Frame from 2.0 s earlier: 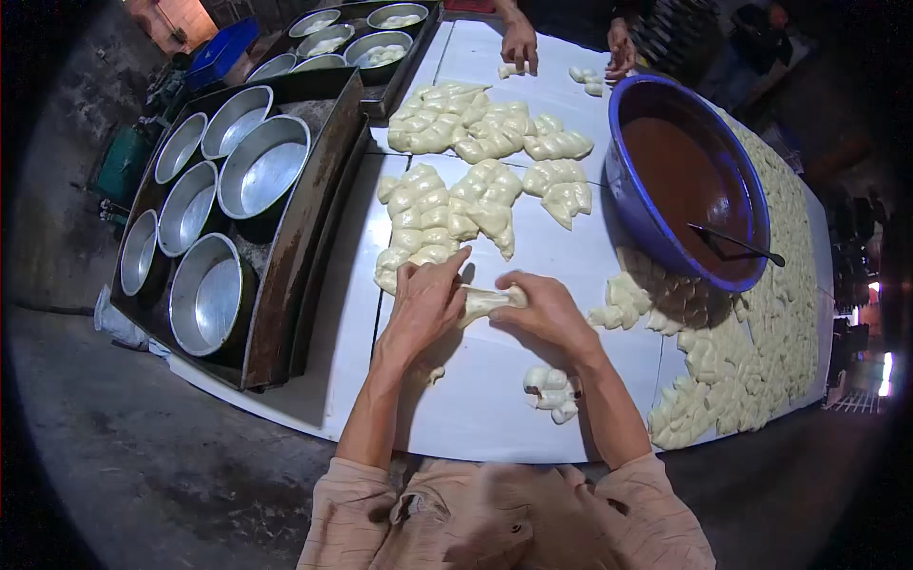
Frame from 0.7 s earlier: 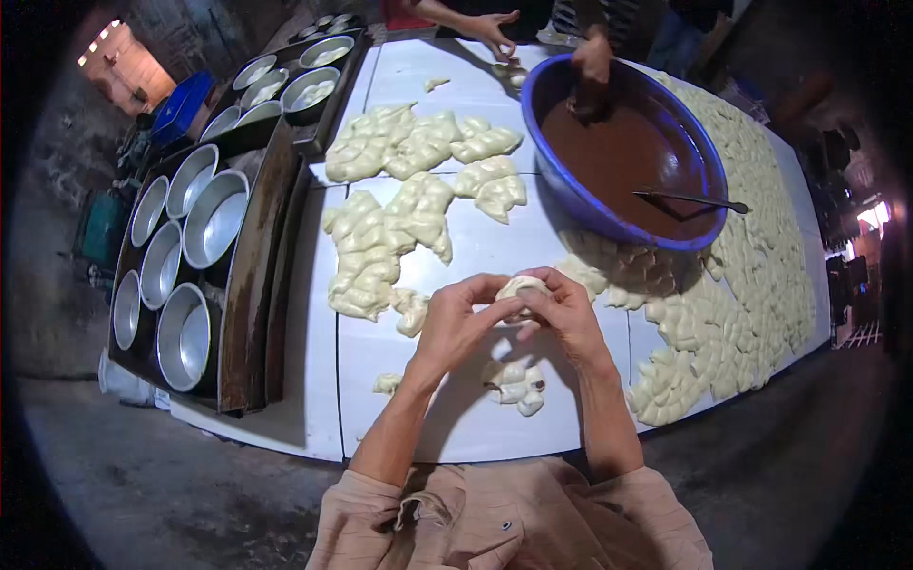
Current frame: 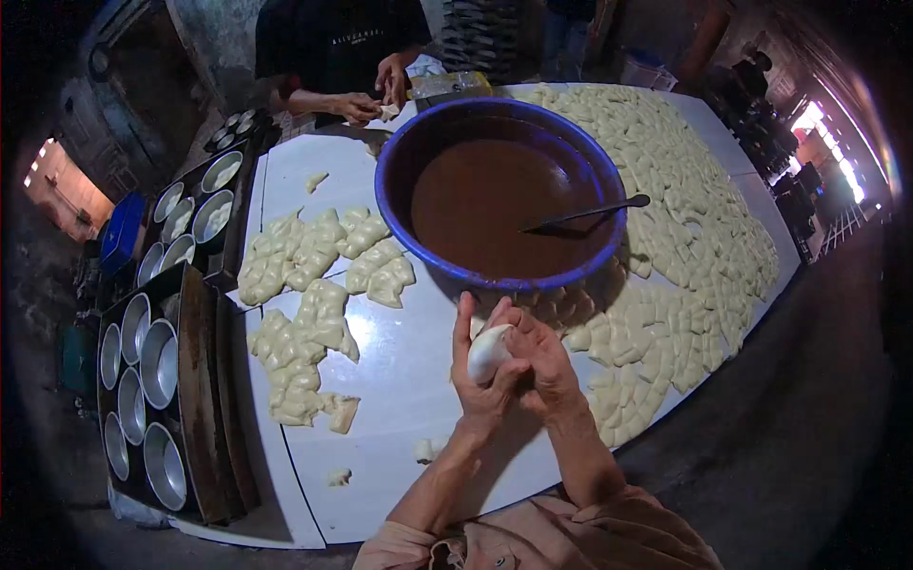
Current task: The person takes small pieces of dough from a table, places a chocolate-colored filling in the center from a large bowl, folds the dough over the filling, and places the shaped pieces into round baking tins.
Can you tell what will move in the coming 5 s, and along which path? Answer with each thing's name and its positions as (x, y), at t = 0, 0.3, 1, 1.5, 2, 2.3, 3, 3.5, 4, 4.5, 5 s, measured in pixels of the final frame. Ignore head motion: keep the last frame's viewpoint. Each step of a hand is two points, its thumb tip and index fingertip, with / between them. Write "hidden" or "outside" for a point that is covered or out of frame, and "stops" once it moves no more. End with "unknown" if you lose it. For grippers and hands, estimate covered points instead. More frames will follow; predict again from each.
small dough piece: (489, 352) (512, 251) (496, 328) (433, 373) (434, 390) (433, 393) (437, 429) (439, 474) (435, 475) hidden hidden
cluster of filled dough balls: (427, 452) (427, 452) (427, 452) (427, 452) (427, 452) (427, 452) (427, 452) (427, 452) (427, 452) (447, 458) (449, 458)
left hand: (531, 361)/(464, 297) (470, 360)/(461, 337) (467, 332)/(490, 318) (422, 380)/(425, 370) (425, 380)/(424, 364) (425, 389)/(427, 379) (429, 420)/(437, 407) (433, 462)/(434, 447) (434, 480)/(402, 445) (441, 473)/(425, 441) (447, 482)/(415, 444)
right hand: (510, 330)/(498, 318) (501, 240)/(504, 239) (498, 294)/(493, 293) (444, 403)/(431, 361) (438, 382)/(436, 374) (439, 414)/(435, 385) (437, 422)/(448, 410) (449, 488)/(450, 469) (451, 482)/(459, 477) (475, 452)/(474, 426) (482, 456)/(484, 431)

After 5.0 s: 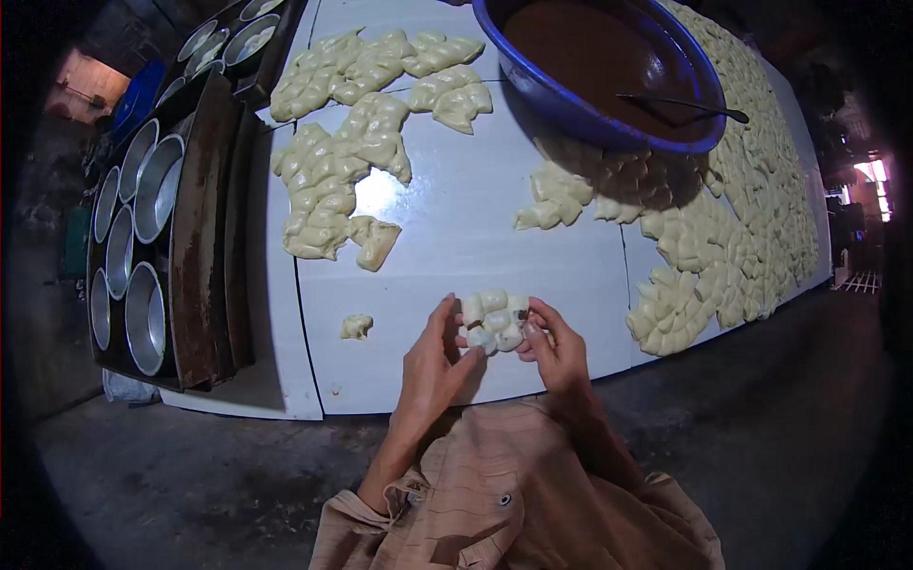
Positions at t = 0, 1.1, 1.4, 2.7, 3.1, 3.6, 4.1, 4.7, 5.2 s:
cluster of filled dough balls: (494, 321) (171, 361) (152, 324) (154, 315) stops
left hand: (482, 351)/(451, 300) (242, 368)/(167, 311) (182, 334)/(147, 295) (140, 228)/(161, 241) (160, 239)/(163, 226) (155, 239)/(162, 224) (137, 305)/(138, 293) (172, 274)/(167, 263) (165, 299)/(165, 283)
right hand: (525, 327)/(530, 300) (218, 319)/(216, 284) (162, 294)/(176, 276) (172, 194)/(192, 179) (129, 187)/(162, 152) (136, 202)/(161, 181) (189, 205)/(209, 189) (174, 260)/(175, 249) (160, 259)/(154, 247)

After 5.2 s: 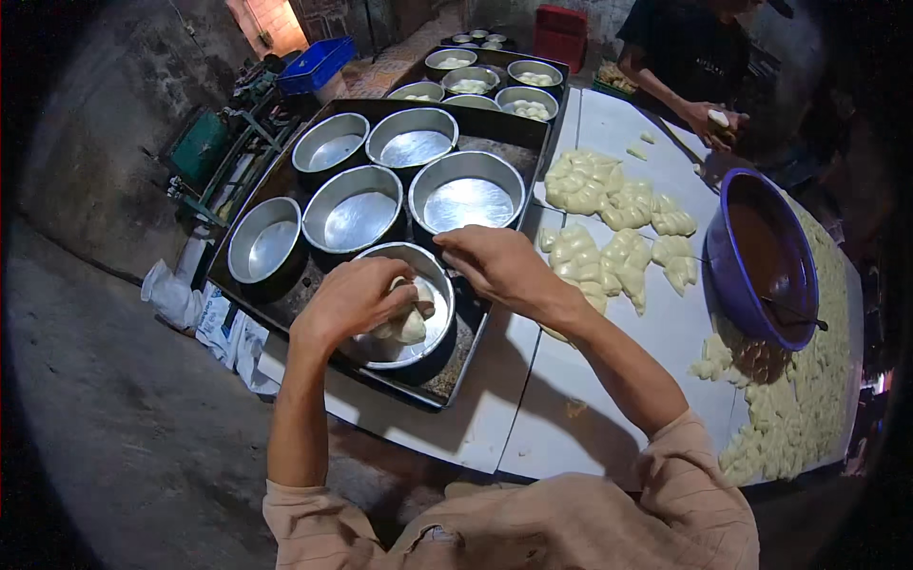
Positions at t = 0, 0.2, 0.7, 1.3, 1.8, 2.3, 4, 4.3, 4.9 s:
small dough piece: hidden hidden (596, 342) (596, 342) (600, 351) (654, 355) (651, 365) (661, 369) (673, 373)
rounded dough lump: hidden hidden hidden hidden hidden (654, 382) hidden hidden (652, 359)
left hand: (413, 293)/(406, 275) (414, 295)/(408, 252) (652, 416)/(621, 364) (603, 347)/(595, 342) (593, 342)/(605, 330) (637, 382)/(637, 317) (641, 373)/(654, 343) (641, 372)/(644, 362) (680, 384)/(669, 367)
right hand: (450, 257)/(442, 239) (529, 259)/(523, 241) (667, 340)/(630, 320) (598, 357)/(623, 336) (602, 357)/(619, 323) (660, 362)/(662, 348) (651, 363)/(646, 356) (659, 371)/(658, 368) (686, 376)/(678, 360)

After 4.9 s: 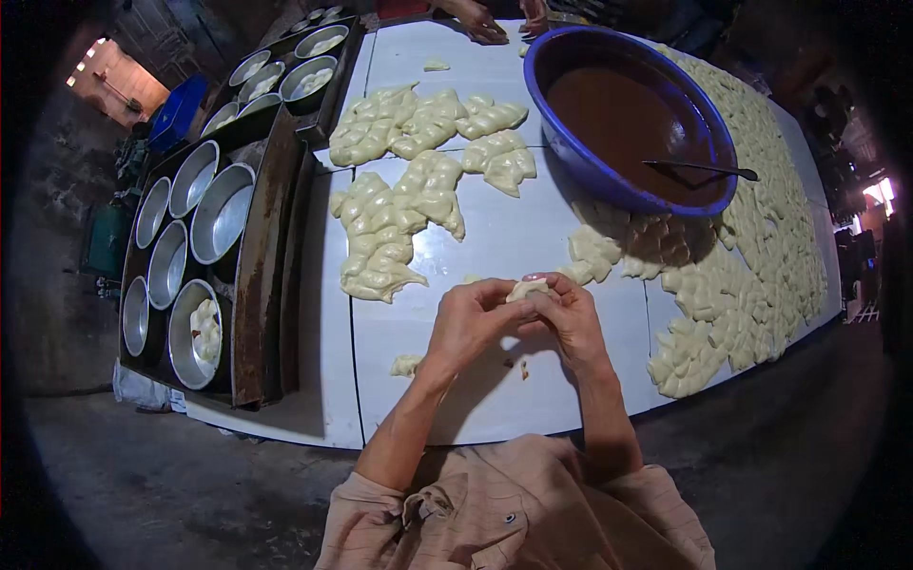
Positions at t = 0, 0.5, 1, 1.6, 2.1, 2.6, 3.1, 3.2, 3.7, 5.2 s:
small dough piece: (528, 292) (527, 295) (545, 321) (501, 374) (641, 163) (631, 178) (598, 240) (584, 256) (516, 287) (516, 313)
left hand: (529, 307)/(516, 287) (512, 278)/(517, 272) (576, 335)/(535, 271) (393, 326)/(381, 299) (404, 338)/(396, 319) (450, 335)/(439, 314) (570, 244)/(591, 242) (557, 255)/(578, 256) (512, 289)/(510, 276) (498, 282)/(512, 299)
right hand: (535, 294)/(523, 276) (537, 292)/(540, 275) (565, 300)/(554, 291) (502, 379)/(505, 376) (645, 157)/(641, 162) (630, 179)/(630, 179) (618, 207)/(608, 208) (603, 232)/(594, 229) (520, 301)/(526, 274) (542, 310)/(536, 301)

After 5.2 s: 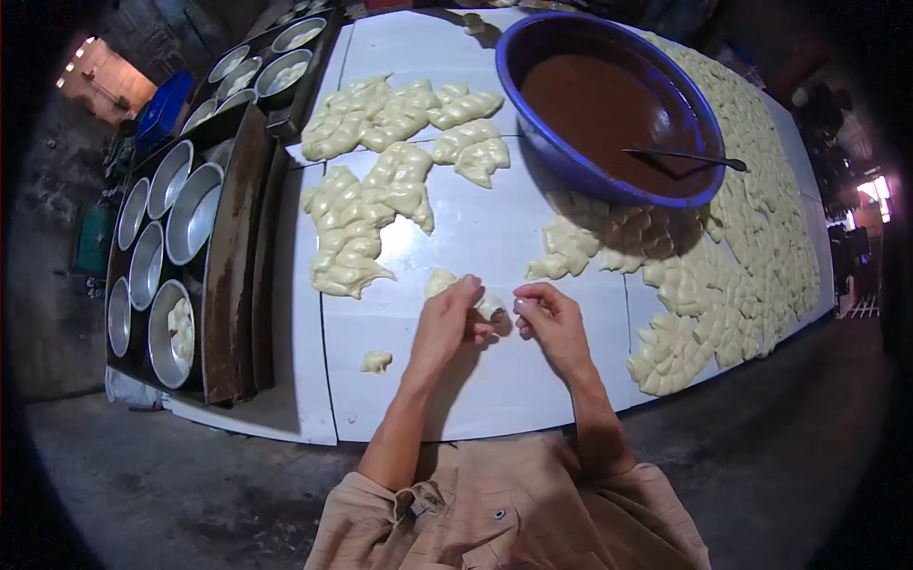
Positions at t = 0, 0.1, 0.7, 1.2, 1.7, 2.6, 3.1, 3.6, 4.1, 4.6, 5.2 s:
irregular dough clump: (562, 248) (562, 248) (562, 248) (562, 248) (562, 248) (562, 248) (562, 248) (574, 238) (594, 256) (600, 260) (604, 286)
left hand: (469, 276)/(486, 293) (476, 280)/(486, 291) (463, 247)/(461, 240) (616, 242)/(585, 155) (476, 160)/(516, 154) (352, 290)/(337, 279) (366, 293)/(357, 283) (562, 233)/(543, 203) (567, 247)/(553, 219) (562, 247)/(539, 237) (564, 307)/(551, 301)
right hand: (516, 304)/(510, 295) (518, 306)/(514, 297) (504, 316)/(507, 288) (588, 301)/(595, 284) (579, 231)/(567, 200) (409, 250)/(419, 246) (500, 272)/(503, 269) (577, 243)/(594, 236) (597, 284)/(608, 278) (583, 279)/(590, 287) (595, 327)/(599, 321)

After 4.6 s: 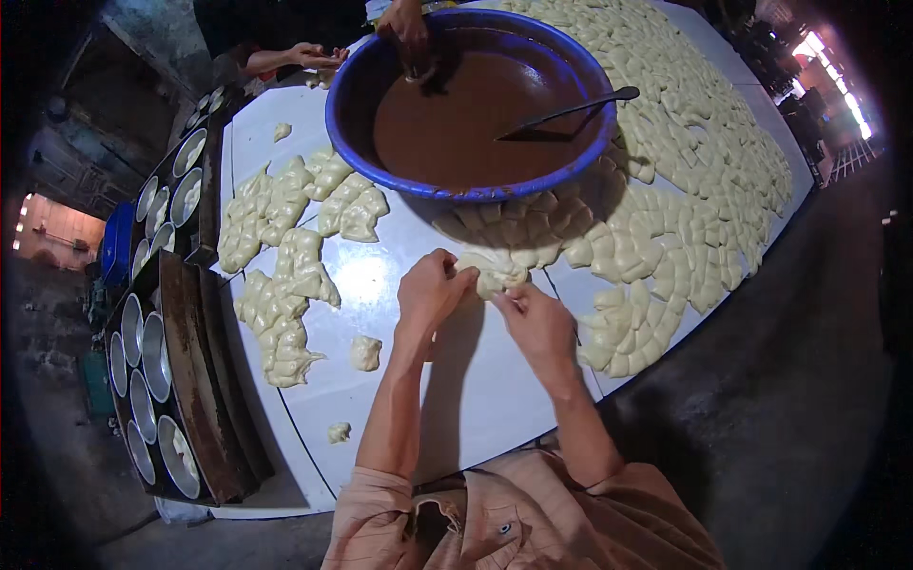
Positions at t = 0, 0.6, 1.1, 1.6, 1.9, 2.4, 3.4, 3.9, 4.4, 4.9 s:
small dough piece: hidden (514, 342) (530, 344) (540, 350) (562, 342) (560, 342) (532, 323) (487, 170) (451, 162) (429, 287)
irregular dough clump: (492, 275) (489, 309) (504, 303) (507, 293) (477, 302) stops
left hand: (467, 268)/(445, 265) (484, 329)/(474, 326) (472, 284)/(457, 263) (507, 349)/(506, 304) (529, 356)/(525, 333) (538, 355)/(532, 336) (557, 337)/(515, 261) (476, 302)/(474, 281) (472, 292)/(474, 277) (398, 294)/(417, 284)
right hand: (498, 291)/(513, 294) (531, 332)/(538, 322) (531, 350)/(535, 331) (526, 353)/(531, 339) (557, 338)/(552, 326) (547, 344)/(547, 335) (536, 317)/(537, 301) (479, 172)/(483, 165) (434, 152)/(440, 158) (435, 275)/(428, 258)

